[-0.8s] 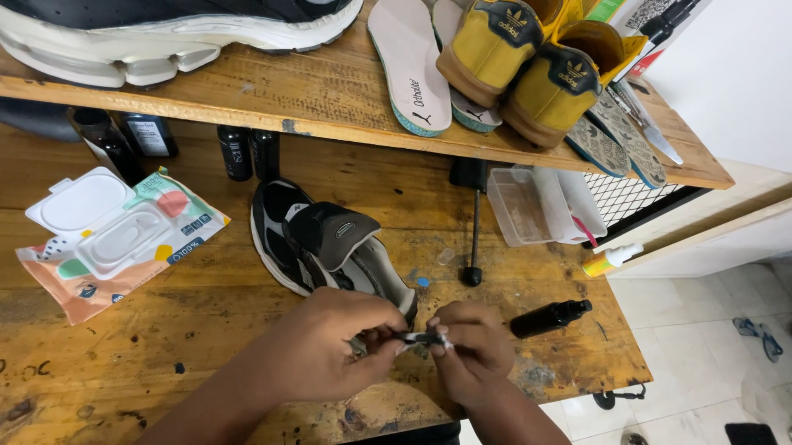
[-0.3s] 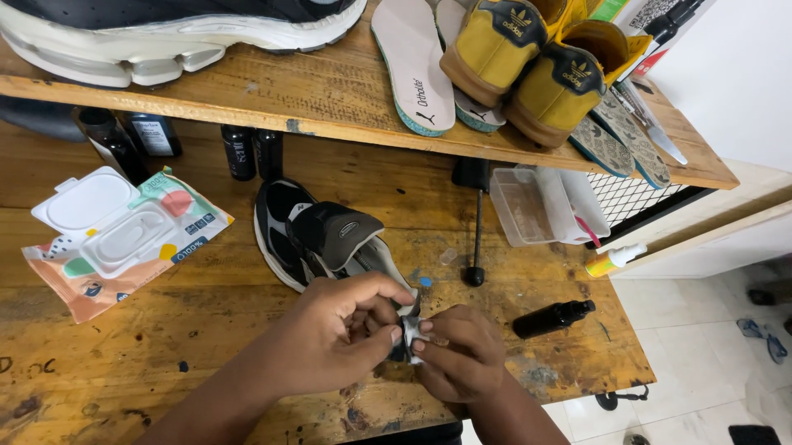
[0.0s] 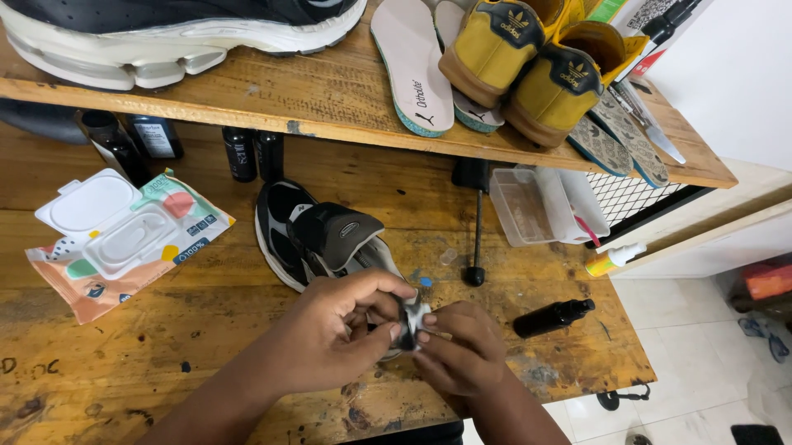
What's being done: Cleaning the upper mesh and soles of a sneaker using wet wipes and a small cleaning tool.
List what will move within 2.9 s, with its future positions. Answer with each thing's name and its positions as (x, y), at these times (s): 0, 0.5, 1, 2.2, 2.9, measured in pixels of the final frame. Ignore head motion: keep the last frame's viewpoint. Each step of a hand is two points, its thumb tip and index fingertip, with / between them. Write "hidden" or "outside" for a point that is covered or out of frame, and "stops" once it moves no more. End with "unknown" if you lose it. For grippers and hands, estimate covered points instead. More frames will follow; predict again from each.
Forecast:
small dirty wet wipe: (413, 319) (459, 243) (421, 243) (420, 252) (420, 252)
left hand: (398, 334)/(419, 297) (387, 319)/(408, 293) (384, 312)/(395, 293) (382, 305)/(393, 295) (366, 297)/(372, 310)
right hand: (412, 347)/(423, 337) (469, 251)/(470, 246) (433, 240)/(430, 238) (448, 232)/(445, 221) (447, 239)/(447, 226)

